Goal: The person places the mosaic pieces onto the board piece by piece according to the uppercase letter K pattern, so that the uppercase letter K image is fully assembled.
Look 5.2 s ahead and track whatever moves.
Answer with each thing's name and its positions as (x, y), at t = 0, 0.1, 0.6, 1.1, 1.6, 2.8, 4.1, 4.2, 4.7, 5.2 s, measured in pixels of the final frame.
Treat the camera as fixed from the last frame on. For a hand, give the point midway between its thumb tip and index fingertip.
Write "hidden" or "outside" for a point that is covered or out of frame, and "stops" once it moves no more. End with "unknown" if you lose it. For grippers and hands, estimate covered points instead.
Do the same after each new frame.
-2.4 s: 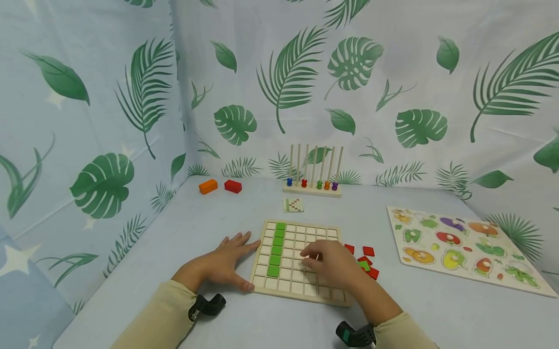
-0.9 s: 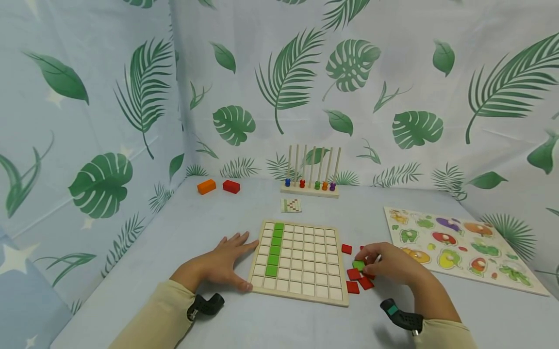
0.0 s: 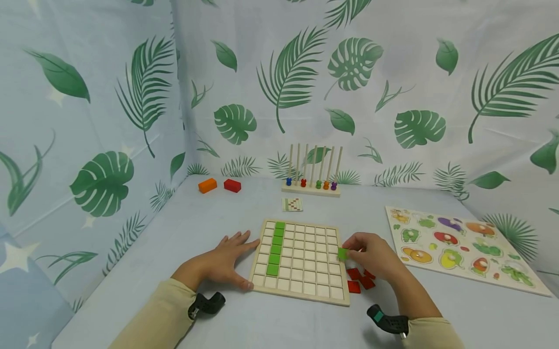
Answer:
green square tile: (342, 254) (337, 254) (299, 263) (270, 279) stops
red square tile: (348, 248) (348, 248) (348, 248) (348, 248) (348, 248) (348, 248) (348, 246) (348, 247) (339, 232) (320, 229)
right hand: (354, 251) (349, 250) (310, 260) (282, 277) (282, 283) (309, 255) (359, 248) (359, 248) (351, 232) (331, 227)

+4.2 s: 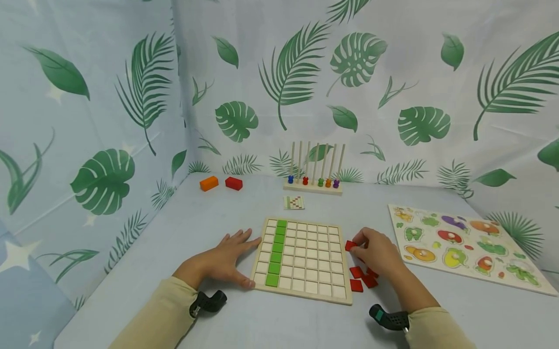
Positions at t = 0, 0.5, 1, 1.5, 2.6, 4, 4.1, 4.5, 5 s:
red square tile: (350, 245) (342, 231) (322, 227) stops
red square tile: hidden hidden hidden hidden hidden (365, 243) (362, 240) (346, 237) (318, 234)
right hand: (361, 247) (353, 230) (334, 226) (333, 229) (366, 243) (376, 242) (374, 240) (357, 236) (331, 231)

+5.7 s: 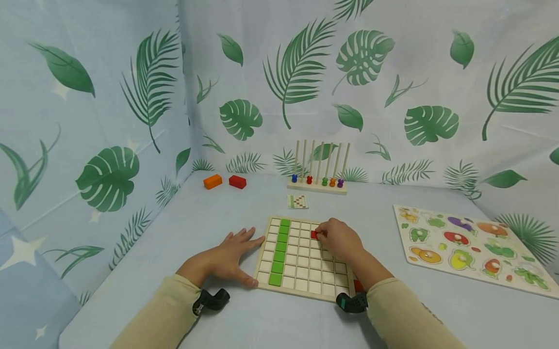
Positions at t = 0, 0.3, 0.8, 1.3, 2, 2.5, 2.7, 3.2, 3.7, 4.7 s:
red square tile: hidden hidden hidden hidden (368, 256) (361, 249) (353, 244) (321, 239) (304, 241) (302, 242)
right hand: (326, 236) (326, 236) (327, 232) (345, 245) (376, 260) (369, 248) (361, 240) (331, 235) (313, 238) (313, 242)

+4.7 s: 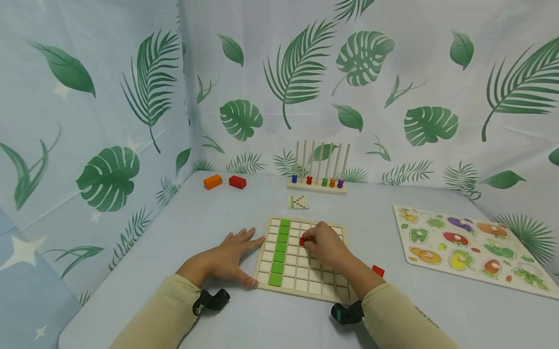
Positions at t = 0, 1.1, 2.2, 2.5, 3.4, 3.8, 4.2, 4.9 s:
red square tile: (360, 273) (360, 273) (359, 268) (360, 254) (306, 245) (291, 249) stops
right hand: (313, 242) (356, 259) (368, 266) (369, 253) (316, 241) (301, 247) stops

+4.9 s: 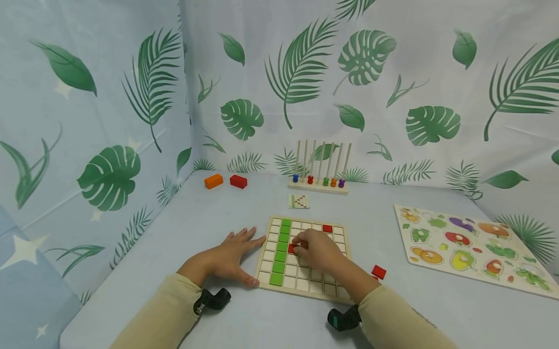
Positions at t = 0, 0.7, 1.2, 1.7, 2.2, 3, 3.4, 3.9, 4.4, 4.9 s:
red square tile: (379, 272) (379, 272) (379, 272) (380, 273) (381, 270) (349, 253) (319, 255) (303, 260) stops
right hand: (302, 247) (354, 249) (377, 258) (381, 264) (387, 270) (359, 251) (329, 252) (312, 259) stops

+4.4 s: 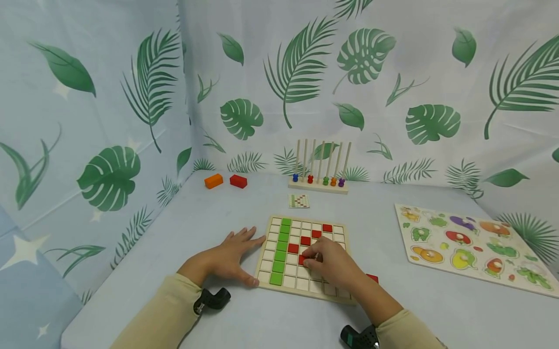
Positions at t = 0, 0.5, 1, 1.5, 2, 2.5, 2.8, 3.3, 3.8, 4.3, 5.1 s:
red square tile: (373, 279) (373, 279) (373, 279) (373, 279) (371, 278) (367, 262) (337, 259) (316, 273) stops
right hand: (311, 260) (311, 260) (333, 251) (367, 267) (376, 278) (375, 261) (348, 257) (325, 269) (323, 274) (330, 268) (367, 285)

